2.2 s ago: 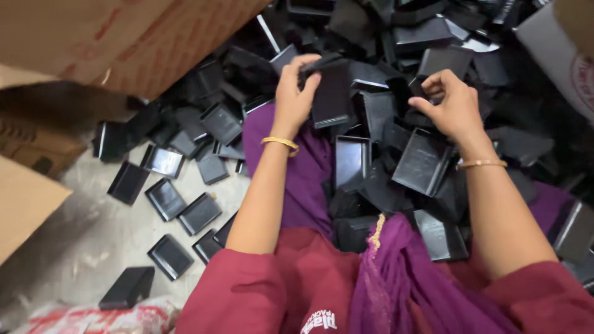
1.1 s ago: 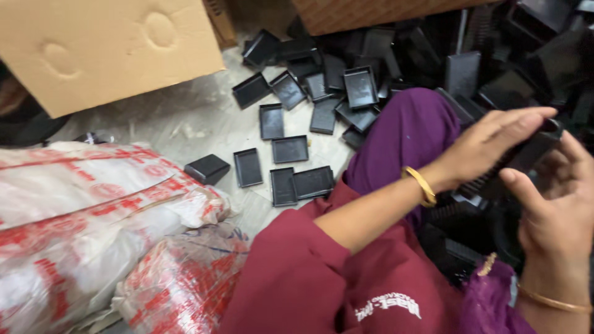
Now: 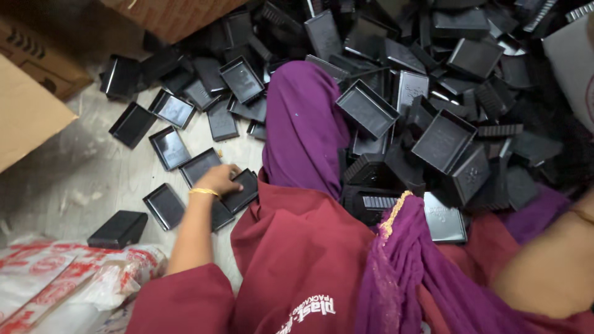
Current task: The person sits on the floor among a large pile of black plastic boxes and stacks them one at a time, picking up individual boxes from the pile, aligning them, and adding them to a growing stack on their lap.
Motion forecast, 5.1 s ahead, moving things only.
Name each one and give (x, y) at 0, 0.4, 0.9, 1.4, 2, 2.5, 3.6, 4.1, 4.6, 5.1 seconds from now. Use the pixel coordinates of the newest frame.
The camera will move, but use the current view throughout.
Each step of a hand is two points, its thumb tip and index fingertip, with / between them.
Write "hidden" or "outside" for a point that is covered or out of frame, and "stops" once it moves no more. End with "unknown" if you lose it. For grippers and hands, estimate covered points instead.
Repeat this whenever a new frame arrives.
black plastic tray: (241, 188) (226, 129) (282, 98) (323, 104) (354, 123) outside hidden hidden hidden hidden
black plastic lid: hidden hidden (351, 71) (344, 94) (354, 122) outside hidden hidden hidden hidden
black plastic tray: (367, 109) (367, 109) (367, 109) (367, 109) (367, 109) (404, 118) (427, 115) (443, 105) (477, 106) (484, 119)
black plastic lid: hidden hidden hidden hidden hidden hidden (457, 122) (501, 114) (440, 121) (443, 126)
left hand: (240, 188)/(236, 172) (221, 131)/(219, 101) (248, 79)/(275, 57) (296, 69)/(326, 68) (332, 74)/(342, 89) (383, 106)/(385, 101) (389, 69)/(418, 77) (416, 70)/(422, 54) (439, 64)/(461, 78) (443, 70)/(429, 91)
right hand: outside/(587, 87) (391, 74)/(396, 42) (354, 86)/(359, 70) (333, 130)/(351, 100) (359, 141)/(351, 113) outside (473, 144)/(483, 121) (460, 137)/(520, 109) (427, 145)/(452, 107) (439, 155)/(441, 138)

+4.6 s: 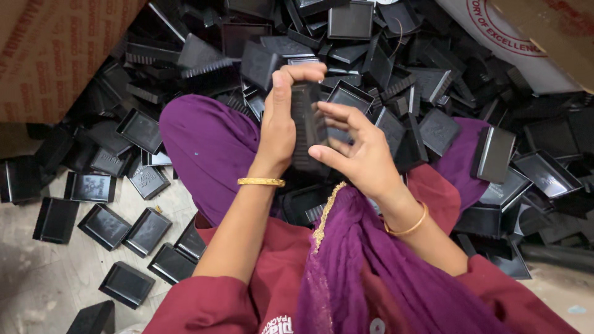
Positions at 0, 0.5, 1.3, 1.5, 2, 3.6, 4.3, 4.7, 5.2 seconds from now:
black plastic tray: (303, 125) (329, 127) hidden hidden hidden hidden hidden hidden hidden
black plastic tray: (351, 97) (351, 97) (269, 66) (267, 62) (313, 79) (470, 30) hidden hidden hidden
black plastic lid: hidden hidden (339, 54) (342, 52) (333, 83) (478, 24) hidden hidden hidden
black plastic tray: hidden hidden (280, 137) (280, 137) (280, 137) (280, 137) (268, 103) (292, 109) (299, 114)
black plastic lid: hidden hidden (328, 101) (328, 101) (328, 101) (328, 101) (342, 75) (310, 103) (304, 106)
left hand: (277, 74)/(314, 73) (288, 75)/(295, 95) (261, 58)/(260, 36) (236, 38)/(249, 18) (287, 40)/(321, 27) (268, 66)/(259, 75) (251, 82)/(252, 58) (260, 70)/(292, 54) (265, 60)/(261, 83)
right hand: (314, 153)/(322, 105) (333, 156)/(333, 135) (357, 56)/(344, 40) (353, 58)/(344, 39) (329, 75)/(346, 38) (523, 20)/outside (338, 108)/(363, 74) (308, 133)/(325, 82) (311, 137)/(321, 114)

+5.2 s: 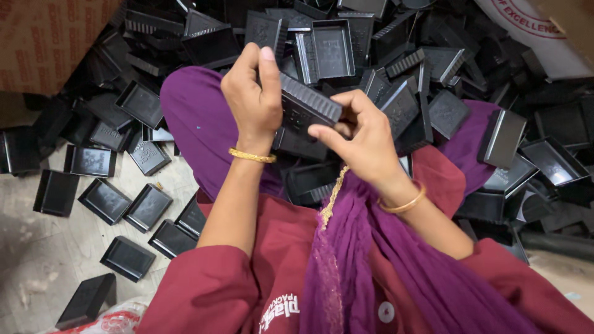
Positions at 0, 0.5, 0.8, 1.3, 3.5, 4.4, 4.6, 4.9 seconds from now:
black plastic box: (313, 182) (313, 182) (319, 183) (418, 76) hidden hidden hidden hidden
black plastic tray: (299, 145) (299, 145) (299, 145) (299, 145) (308, 148) (293, 120) (246, 118) (223, 135)
left hand: (267, 48)/(262, 74) (297, 128)/(291, 130) (301, 194)/(302, 160) (307, 187)/(313, 156) (311, 156)/(275, 117) (271, 149)/(246, 114) (234, 106)/(218, 79) (176, 102)/(209, 90)
right hand: (314, 135)/(326, 110) (543, 39)/(515, 33) (322, 169)/(314, 161) (404, 76)/(416, 68) (392, 83)/(370, 73) (314, 137)/(319, 112) (290, 184)/(290, 136) (304, 208)/(283, 181)

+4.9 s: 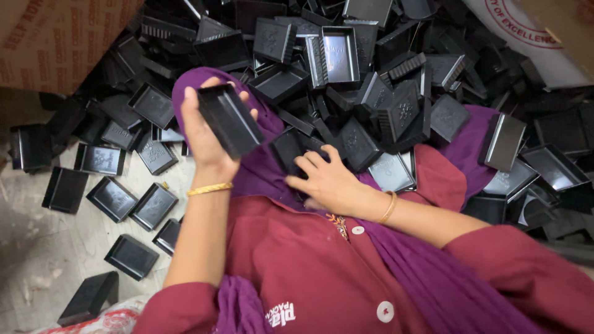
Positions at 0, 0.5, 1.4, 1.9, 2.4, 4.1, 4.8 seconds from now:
black plastic tray: (230, 121) (276, 117) hidden hidden hidden hidden hidden
black plastic lid: (311, 158) (289, 106) hidden hidden hidden hidden hidden
black plastic tray: (278, 83) (278, 83) (278, 83) (283, 87) (291, 105) hidden hidden
black plastic lid: (288, 150) (288, 150) (288, 150) (283, 141) (337, 101) hidden hidden
black plastic tray: (274, 41) (274, 41) (274, 41) (274, 41) (274, 41) (271, 39) (267, 88)
left hand: (185, 90)/(217, 81) (238, 87)/(269, 71) (282, 89)/(263, 74) (280, 116)/(258, 90) (285, 119)/(278, 80) (285, 74)/(293, 23) (248, 45)/(276, 28)
right hand: (307, 201)/(286, 173) (298, 143)/(314, 108) (507, 19)/(483, 32) (273, 165)/(275, 126) (346, 71)/(341, 45) (332, 103)/(331, 90) (300, 102)/(314, 74)

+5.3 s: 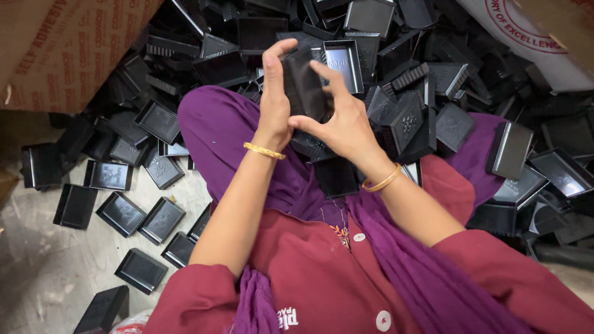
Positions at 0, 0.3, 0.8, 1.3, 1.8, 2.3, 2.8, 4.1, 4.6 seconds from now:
black plastic tray: hidden hidden hidden (290, 87) (281, 81) (299, 78) (297, 83) hidden hidden
black plastic lid: hidden hidden hidden hidden (322, 84) (315, 67) (305, 80) hidden hidden
black plastic tray: (343, 64) (343, 64) (343, 64) (343, 64) (343, 64) (343, 64) (343, 64) (300, 86) (315, 44)
black plastic lid: hidden hidden hidden hidden hidden hidden hidden (366, 15) (338, 27)
left hand: (265, 58)/(291, 44) (263, 57)/(292, 38) (273, 32)/(263, 59) (286, 108)/(285, 92) (258, 41)/(292, 40) (277, 35)/(305, 30) (274, 41)/(302, 35) (290, 83)/(288, 56) (287, 10)/(316, 1)
right hand: (291, 126)/(318, 63) (293, 128)/(319, 69) (307, 115)/(321, 97) (355, 107)/(362, 94) (333, 73)/(344, 47) (312, 88)/(328, 40) (309, 102)/(314, 61) (380, 32)/outside (331, 60)/(359, 9)

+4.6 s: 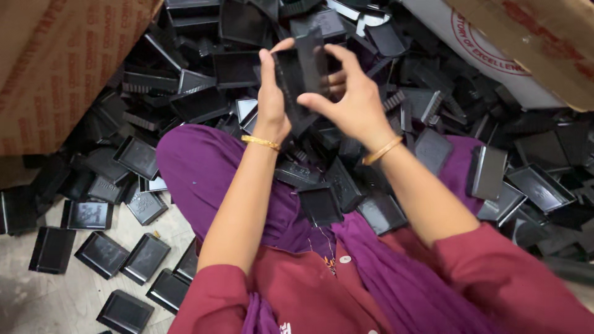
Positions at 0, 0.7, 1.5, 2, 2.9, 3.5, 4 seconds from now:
black plastic tray: (290, 88) (315, 82) (497, 13) hidden hidden hidden hidden
black plastic lid: (313, 67) (323, 80) (500, 13) hidden hidden hidden hidden
black plastic tray: hidden (273, 72) (291, 76) (322, 72) (326, 73) (326, 93) outside
black plastic lid: hidden hidden hidden (376, 39) (338, 68) (332, 94) outside
left hand: (260, 52)/(290, 40) (292, 50)/(318, 37) (302, 81)/(288, 68) (299, 68)/(300, 43) (306, 41)/(329, 33) (320, 49)/(327, 54) (332, 25)/(327, 9)
right hand: (308, 100)/(334, 48) (316, 109)/(334, 68) (499, 18)/(478, 14) (379, 46)/(386, 32) (328, 96)/(351, 53) (329, 102)/(327, 78) outside

